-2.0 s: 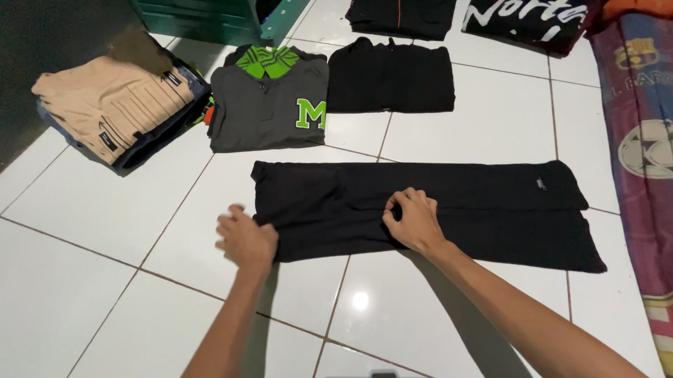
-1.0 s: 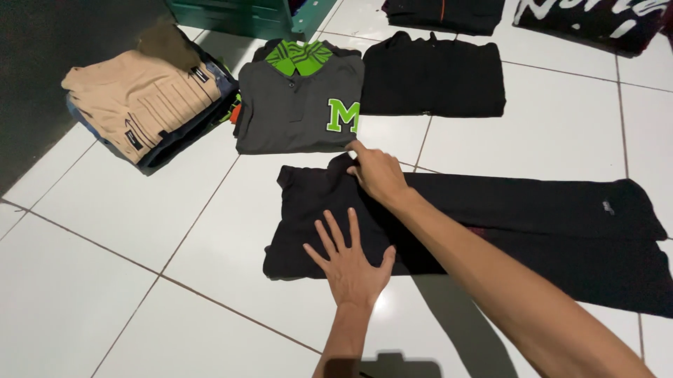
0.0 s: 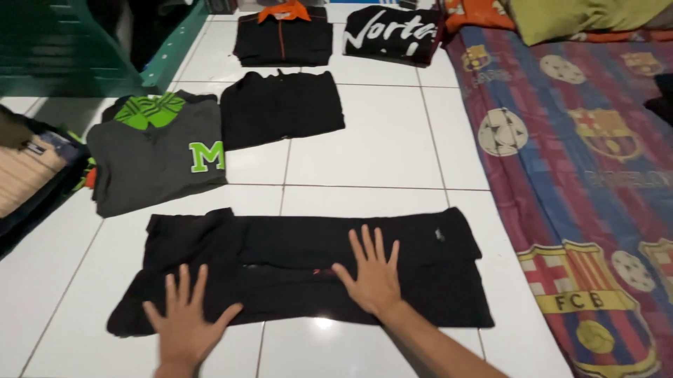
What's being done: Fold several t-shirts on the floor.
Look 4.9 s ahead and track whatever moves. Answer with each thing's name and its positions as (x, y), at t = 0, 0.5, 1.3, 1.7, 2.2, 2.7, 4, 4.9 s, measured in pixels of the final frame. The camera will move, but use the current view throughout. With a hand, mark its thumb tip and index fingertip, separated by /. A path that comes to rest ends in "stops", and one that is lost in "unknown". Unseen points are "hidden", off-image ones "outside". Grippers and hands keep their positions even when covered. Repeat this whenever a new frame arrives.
black t-shirt with small red lettering: (305, 269) (307, 275) (289, 279) (269, 278) (258, 285) (264, 281) (262, 280) (259, 284)
left hand: (237, 302)/(195, 265) (312, 291)/(275, 267) (461, 295)/(450, 288) (357, 302)/(344, 300) (330, 301)/(306, 299) (337, 295)/(310, 280) (287, 329)/(283, 323) (275, 351)/(283, 338)
right hand: (335, 267)/(354, 230) (446, 241)/(458, 218) (416, 205)/(427, 214) (347, 210)/(356, 218) (334, 225)/(336, 219) (325, 221)/(329, 205) (324, 277)/(318, 246) (320, 334)/(320, 313)

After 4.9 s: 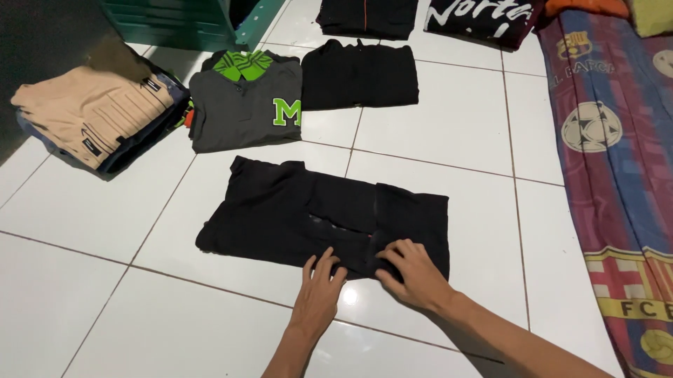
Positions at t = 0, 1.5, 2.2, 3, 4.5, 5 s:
black t-shirt with small red lettering: (328, 223) (271, 218) (276, 220) (403, 218) (342, 222) (345, 224)
left hand: (333, 283)/(342, 273) (231, 226)/(218, 226) (285, 231)/(254, 214) (365, 213)/(380, 202) (311, 223)/(282, 218) (298, 222)/(294, 231)
right hand: (378, 276)/(380, 258) (261, 148)/(271, 136) (268, 192)/(262, 172) (355, 192)/(375, 154) (372, 194)/(387, 192) (387, 189)/(393, 193)

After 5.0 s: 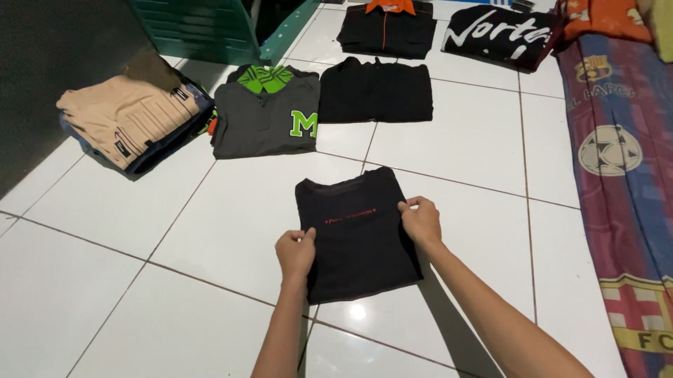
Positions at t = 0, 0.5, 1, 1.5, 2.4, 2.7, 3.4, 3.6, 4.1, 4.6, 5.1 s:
black t-shirt with small red lettering: (357, 235) (352, 237) (354, 244) (355, 254) (352, 256) (354, 259) (357, 257) (357, 257) (357, 257) (357, 257) (351, 263)
left hand: (311, 231)/(307, 240) (303, 238)/(304, 246) (310, 242)/(305, 255) (315, 265)/(299, 278) (321, 292)/(309, 283) (316, 304)/(303, 292) (330, 234)/(304, 227) (352, 221)/(334, 200) (358, 230)/(332, 205) (359, 268)/(337, 239) (324, 250)/(287, 264)
right hand: (401, 204)/(406, 208) (399, 213)/(405, 220) (402, 221)/(411, 242) (402, 257)/(422, 269) (398, 264)/(418, 272) (402, 278)/(413, 278) (378, 248)/(419, 200) (366, 214)/(382, 189) (360, 225)/(373, 198) (363, 259)/(376, 228) (377, 265)/(402, 231)

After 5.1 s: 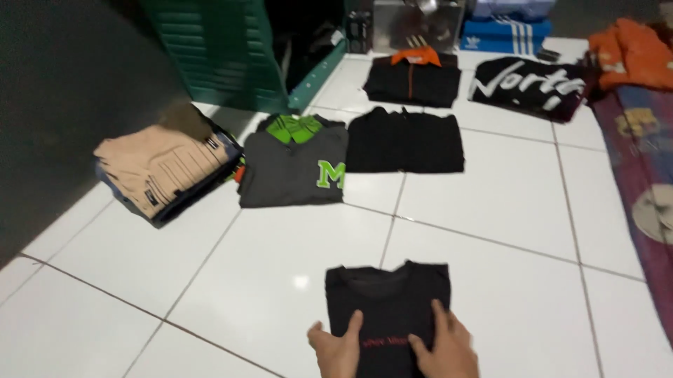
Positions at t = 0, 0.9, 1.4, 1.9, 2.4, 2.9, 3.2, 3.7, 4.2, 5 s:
black t-shirt with small red lettering: (387, 331) (299, 148) (281, 153) stops
left hand: (356, 313)/(314, 327) (284, 133)/(259, 119) (289, 146)/(269, 125) (282, 163)/(281, 139) (362, 214)/(355, 184) outside outside outside outside outside
right hand: (414, 334)/(442, 295) (314, 151)/(338, 123) (292, 141)/(303, 118) (310, 188)/(315, 158) (612, 269)/(602, 254) outside outside outside outside outside

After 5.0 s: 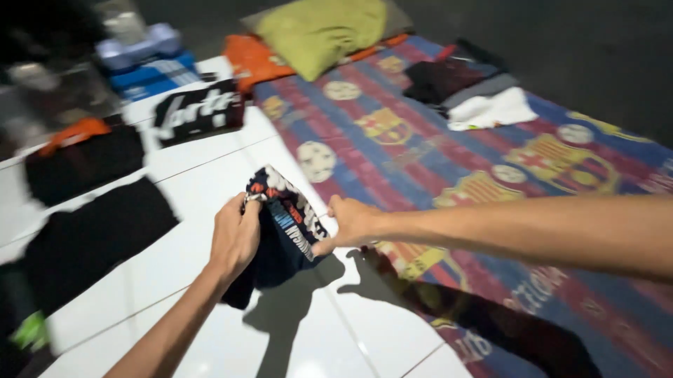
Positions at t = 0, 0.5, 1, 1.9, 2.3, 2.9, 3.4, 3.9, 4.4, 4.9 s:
navy t-shirt with white print: (279, 233) outside outside outside outside outside outside outside (3, 377) outside
left hand: (255, 200)/(257, 206) (74, 340)/(66, 369) (31, 374)/outside (76, 375)/(89, 371) outside/(61, 354) outside outside outside outside outside
right hand: (318, 250)/(334, 212) (225, 325)/(234, 344) outside/(193, 354) (142, 356)/(155, 338) (86, 350)/(100, 352) (52, 375)/(45, 306) outside (134, 254)/(115, 245) (215, 203)/(214, 205) (285, 271)/(281, 270)

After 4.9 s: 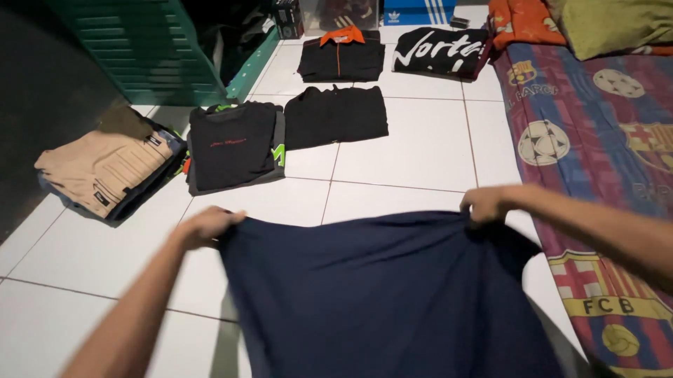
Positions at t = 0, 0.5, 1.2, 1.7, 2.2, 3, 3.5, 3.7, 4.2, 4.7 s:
navy t-shirt with white print: (384, 305) (389, 283) (395, 268) (393, 261) (394, 259) (382, 245) (384, 294) (391, 294) (391, 294) (380, 253)
left hand: (245, 215)/(241, 228) (270, 200)/(268, 199) (293, 199)/(262, 191) (287, 265)/(236, 285) (281, 263)/(278, 265) (274, 260)/(281, 276) (307, 371)/(282, 346) (333, 340)/(278, 286) (334, 233)/(315, 214) (297, 178)/(285, 165)
right hand: (477, 226)/(467, 223) (469, 211)/(464, 203) (476, 193)/(497, 180) (481, 243)/(520, 221) (524, 302)/(527, 303) (549, 296)/(546, 305) (525, 318)/(523, 297) (429, 311)/(415, 275) (407, 225)/(418, 206) (433, 184)/(433, 171)

